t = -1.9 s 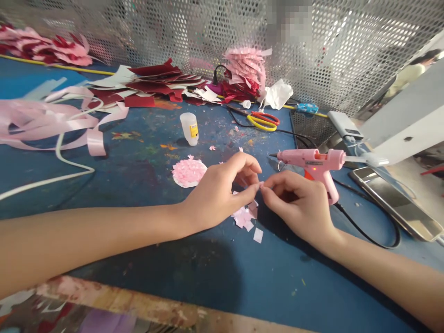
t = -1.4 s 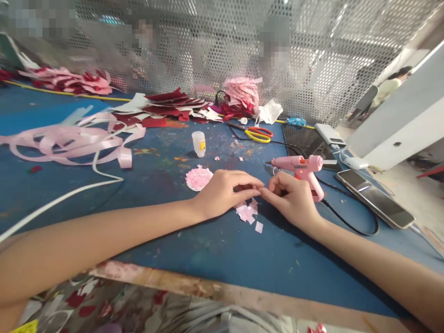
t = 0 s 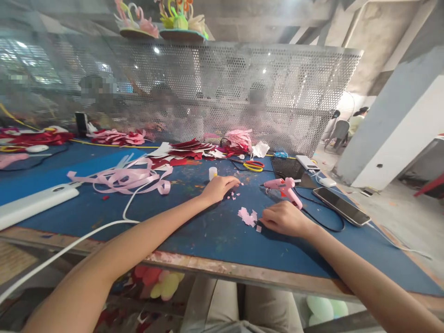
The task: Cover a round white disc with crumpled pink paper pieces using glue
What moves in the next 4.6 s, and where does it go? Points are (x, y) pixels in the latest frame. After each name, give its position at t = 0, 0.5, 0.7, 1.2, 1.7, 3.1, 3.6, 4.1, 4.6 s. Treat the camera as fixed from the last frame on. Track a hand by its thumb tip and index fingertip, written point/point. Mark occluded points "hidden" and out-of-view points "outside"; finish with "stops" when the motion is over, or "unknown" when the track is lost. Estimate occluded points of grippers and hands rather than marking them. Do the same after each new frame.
pink hot glue gun: (286, 187) (286, 187) (286, 187) (286, 187) (286, 187) (285, 186) (282, 185) (293, 182) (280, 201)
left hand: (238, 182)/(241, 185) (217, 167)/(215, 155) (218, 178)/(214, 168) (215, 174)/(213, 165) (217, 175)/(215, 166) (245, 213)/(245, 212) (247, 200)/(250, 205) (245, 194)/(245, 194) (245, 193)/(243, 191)
right hand: (263, 217)/(270, 223) (263, 219)/(271, 225) (263, 220)/(270, 226) (263, 220)/(272, 227) (263, 220)/(271, 226) (287, 184)/(289, 184) (280, 194)/(288, 198) (285, 188)/(289, 191) (276, 203)/(277, 203)

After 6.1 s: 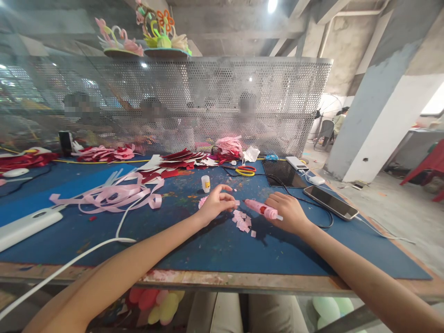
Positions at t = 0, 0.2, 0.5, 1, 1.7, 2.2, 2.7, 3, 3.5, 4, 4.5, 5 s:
pink hot glue gun: (264, 210) (268, 203) (274, 193) stops
small pink paper piece: (237, 203) (238, 204) (239, 205) (246, 212) (250, 212) (250, 212) (250, 213) (250, 215) (249, 219) (249, 226) stops
left hand: (238, 203)/(231, 192) (239, 203)/(232, 193) (241, 205)/(232, 193) (248, 213)/(238, 197) (249, 217)/(242, 200) (248, 214)/(243, 199) (248, 215)/(244, 200) (247, 216)/(243, 200) (247, 221)/(245, 205) (248, 225)/(248, 209) (247, 228)/(250, 216) (247, 230)/(249, 218)

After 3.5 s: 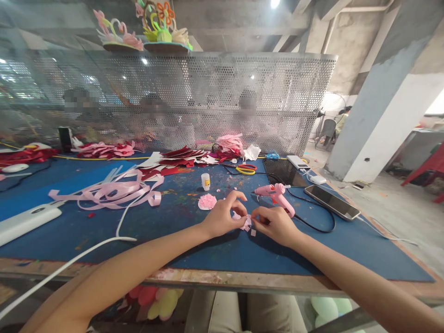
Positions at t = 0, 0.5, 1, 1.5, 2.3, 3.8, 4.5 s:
left hand: (247, 220)/(246, 204) (248, 223)/(248, 208) (247, 227)/(250, 215) (247, 229)/(250, 217) (253, 223)/(259, 211) (236, 208)/(238, 208) (237, 204)/(237, 209)
right hand: (254, 220)/(253, 222) (253, 223)/(252, 225) (253, 226)/(253, 230) (253, 229)/(257, 233) (254, 215)/(259, 220) (266, 209)/(266, 209) (285, 181)/(288, 182)

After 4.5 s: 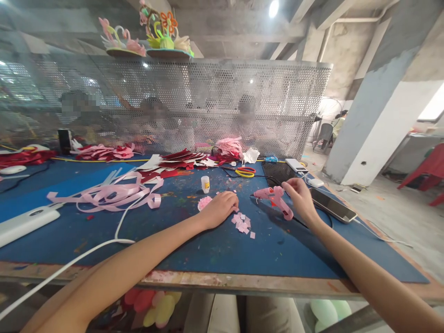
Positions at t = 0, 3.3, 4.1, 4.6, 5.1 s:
pink hot glue gun: (275, 195) (268, 200) (263, 208) (263, 208) (268, 201)
left hand: (237, 207)/(237, 211) (237, 202)/(230, 193) stops
right hand: (283, 184)/(287, 185) (263, 207)/(267, 209) (258, 213)/(268, 217) (258, 213)/(267, 217) unknown

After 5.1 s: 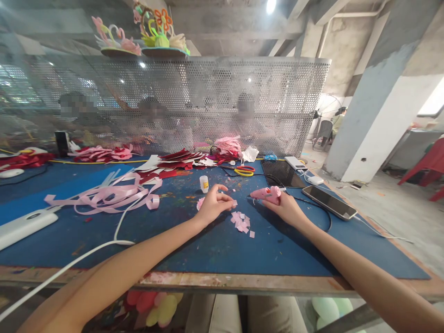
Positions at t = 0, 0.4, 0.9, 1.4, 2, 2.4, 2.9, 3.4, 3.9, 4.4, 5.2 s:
small pink paper piece: (234, 203) (242, 210) (245, 215) (247, 213) (246, 217) (246, 220) (247, 220) (249, 212) (251, 216) hidden hidden
left hand: (236, 202)/(227, 192) (244, 210)/(234, 195) (246, 217)/(237, 200) (247, 216)/(239, 200) (245, 219)/(241, 205) (243, 222)/(244, 216) (243, 223)/(245, 218) (247, 215)/(250, 202) (250, 218)/(257, 214) (227, 189)/(231, 191) (210, 174)/(201, 159)

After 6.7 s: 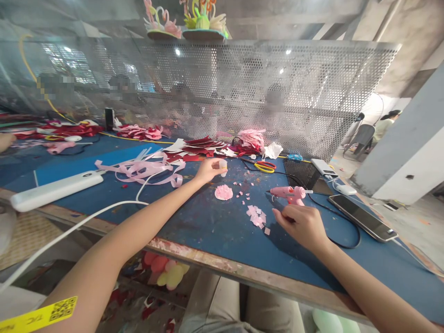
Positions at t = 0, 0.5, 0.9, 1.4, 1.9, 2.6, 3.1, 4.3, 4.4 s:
left hand: (228, 171)/(226, 163) (227, 169)/(225, 164) (227, 167)/(224, 163) (228, 167)/(225, 164) (229, 172)/(228, 165) (226, 175)/(224, 169) (221, 193)/(221, 180) (213, 210)/(219, 192) (213, 209)/(218, 192)
right hand: (277, 210)/(290, 225) (277, 210)/(289, 225) (277, 210)/(289, 225) (277, 210)/(289, 225) (277, 210)/(289, 225) (262, 212)/(264, 214) (253, 194)/(250, 197) (227, 180)/(228, 182) (227, 180)/(228, 182)

